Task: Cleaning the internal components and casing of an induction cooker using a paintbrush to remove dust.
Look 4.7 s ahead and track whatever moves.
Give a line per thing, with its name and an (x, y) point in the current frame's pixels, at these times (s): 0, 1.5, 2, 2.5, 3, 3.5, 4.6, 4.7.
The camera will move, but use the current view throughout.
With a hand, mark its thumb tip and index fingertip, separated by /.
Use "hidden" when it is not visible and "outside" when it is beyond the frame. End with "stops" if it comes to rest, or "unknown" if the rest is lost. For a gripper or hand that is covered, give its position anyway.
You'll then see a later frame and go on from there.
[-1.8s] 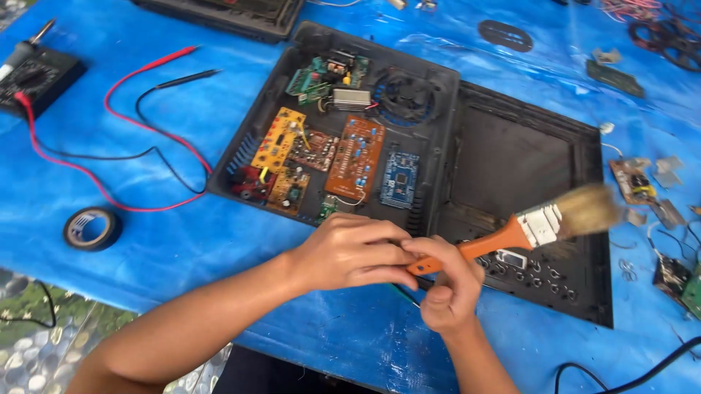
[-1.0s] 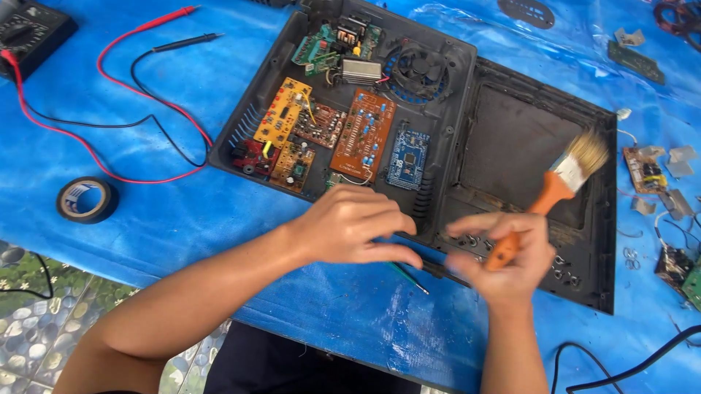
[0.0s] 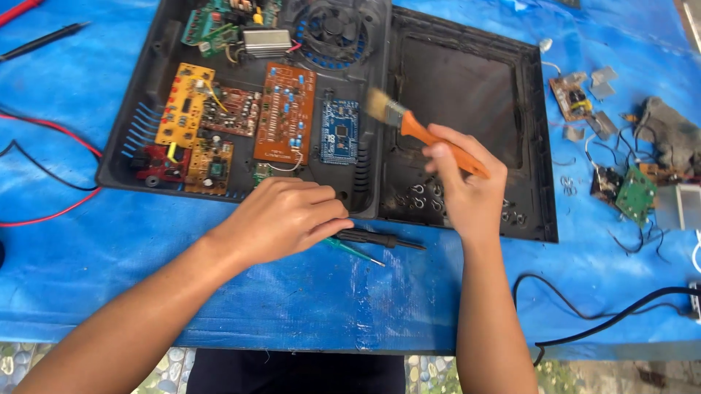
orange-handled paintbrush: (423, 134) (529, 134) (559, 154) (546, 130) (478, 117) (427, 170) (460, 172) (444, 157)
left hand: (347, 217)/(338, 222) (356, 225)/(344, 220) (355, 225)/(343, 219) (355, 225)/(341, 221) (356, 228)/(337, 221) (369, 244)/(354, 231) (350, 220)/(339, 222) (346, 215)/(344, 221)
right hand: (451, 139)/(448, 122) (557, 137)/(536, 141) (623, 151)/(592, 160) (567, 138)/(553, 130) (504, 139)/(502, 121) (480, 156)/(467, 158) (513, 148)/(490, 160) (495, 143)/(477, 153)

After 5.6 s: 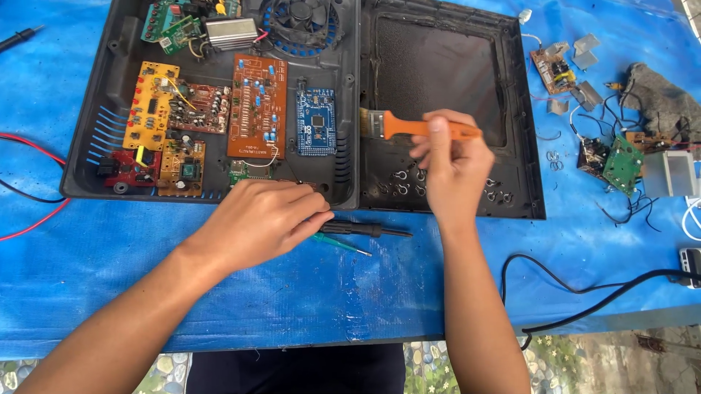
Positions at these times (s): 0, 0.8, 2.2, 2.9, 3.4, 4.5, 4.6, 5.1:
orange-handled paintbrush: (407, 127) (420, 155) (387, 155) (358, 176) (355, 184) (456, 87) (453, 88) (509, 65)
left hand: (321, 207)/(318, 217) (329, 209)/(324, 212) (357, 258)/(329, 252) (349, 242)/(330, 245) (331, 215)/(319, 219) (321, 201)/(297, 228) (320, 199)/(299, 221) (407, 262)/(422, 212)
right hand: (445, 118)/(432, 116) (467, 123)/(442, 138) (434, 165)/(427, 156) (376, 155)/(375, 169) (371, 165)/(376, 179) (452, 128)/(452, 99) (440, 131)/(436, 106) (413, 150)/(473, 106)

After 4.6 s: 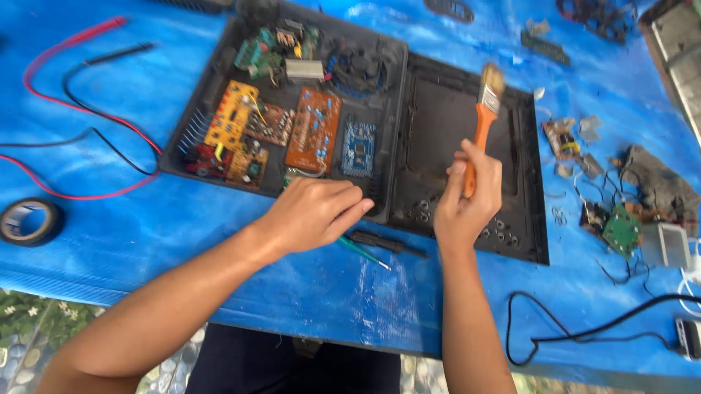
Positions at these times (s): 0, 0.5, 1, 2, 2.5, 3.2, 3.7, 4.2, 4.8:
orange-handled paintbrush: (483, 127) (527, 115) (584, 145) (457, 90) (438, 86) (423, 56) (453, 68) (445, 68) (448, 64)
left hand: (367, 197)/(345, 215) (434, 254)/(452, 210) (499, 232)/(475, 173) (489, 258)/(479, 206) (385, 221)/(372, 219) (359, 211)/(361, 212) stops
right hand: (469, 158)/(468, 139) (446, 170)/(498, 141) (499, 191)/(551, 158) (487, 61)/(473, 73) (460, 55)/(451, 64) (434, 56)/(426, 57) (470, 58)/(463, 69) (462, 57)/(454, 66) (464, 60)/(454, 60)

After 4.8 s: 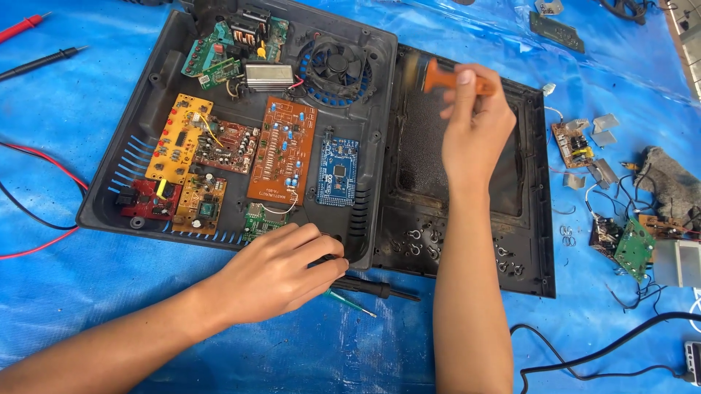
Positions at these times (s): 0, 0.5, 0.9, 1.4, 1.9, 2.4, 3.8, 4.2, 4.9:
orange-handled paintbrush: (442, 78) (460, 56) (448, 71) (481, 72) (443, 86) (444, 81) (463, 82) (510, 70) (478, 85)
right hand: (462, 75)/(450, 72) (479, 72)/(464, 64) (485, 70)/(465, 65) (484, 85)/(485, 71) (470, 89)/(458, 81) (475, 90)/(465, 82) (475, 92)/(467, 84) (527, 79)/(521, 67) (524, 74)/(498, 78)

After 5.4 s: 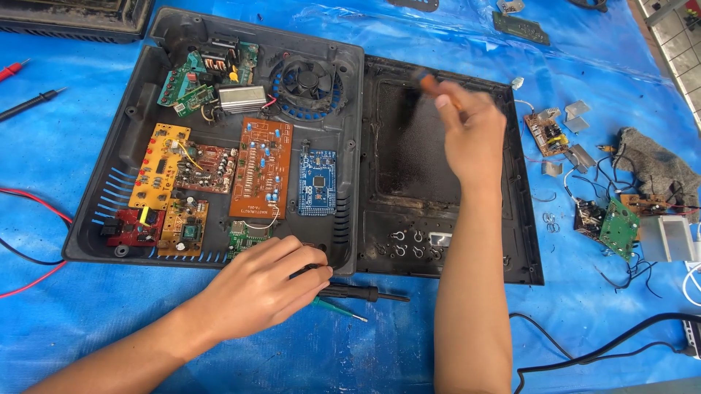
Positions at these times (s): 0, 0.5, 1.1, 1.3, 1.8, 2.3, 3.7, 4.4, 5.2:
orange-handled paintbrush: (434, 88) (433, 84) (424, 93) (425, 94) (452, 92) (454, 89) (418, 106) (424, 109) (429, 88)
left hand: (323, 284)/(325, 276) (324, 285)/(326, 275) (325, 284)/(325, 276) (325, 285)/(326, 275) (323, 286)/(326, 275) (325, 287)/(326, 276) (330, 296)/(334, 288) (337, 301)/(334, 290) (339, 304)/(332, 294)
right hand: (445, 93)/(439, 72) (452, 87)/(449, 76) (463, 88)/(456, 80) (468, 86)/(459, 82) (468, 82)/(459, 74) (466, 81)/(462, 72) (450, 78)/(441, 83) (449, 80)/(437, 92) (453, 74)/(441, 80)

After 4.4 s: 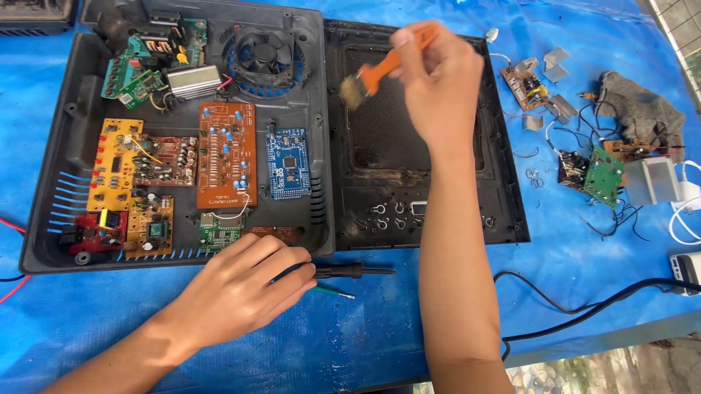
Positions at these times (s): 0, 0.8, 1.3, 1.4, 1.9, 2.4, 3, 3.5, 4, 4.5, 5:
orange-handled paintbrush: (382, 69) (384, 44) (381, 66) (369, 76) (370, 52) (372, 47) (378, 55) (367, 71) (383, 51) (403, 42) (395, 45)
right hand: (403, 32)/(394, 47) (407, 24)/(396, 33) (407, 23)/(397, 43) (392, 28)/(384, 46) (398, 29)/(387, 29) (392, 35)/(381, 37) (403, 32)/(391, 30) (387, 35)/(376, 46) (407, 21)/(395, 44) (407, 30)/(397, 32) (405, 30)/(392, 33)

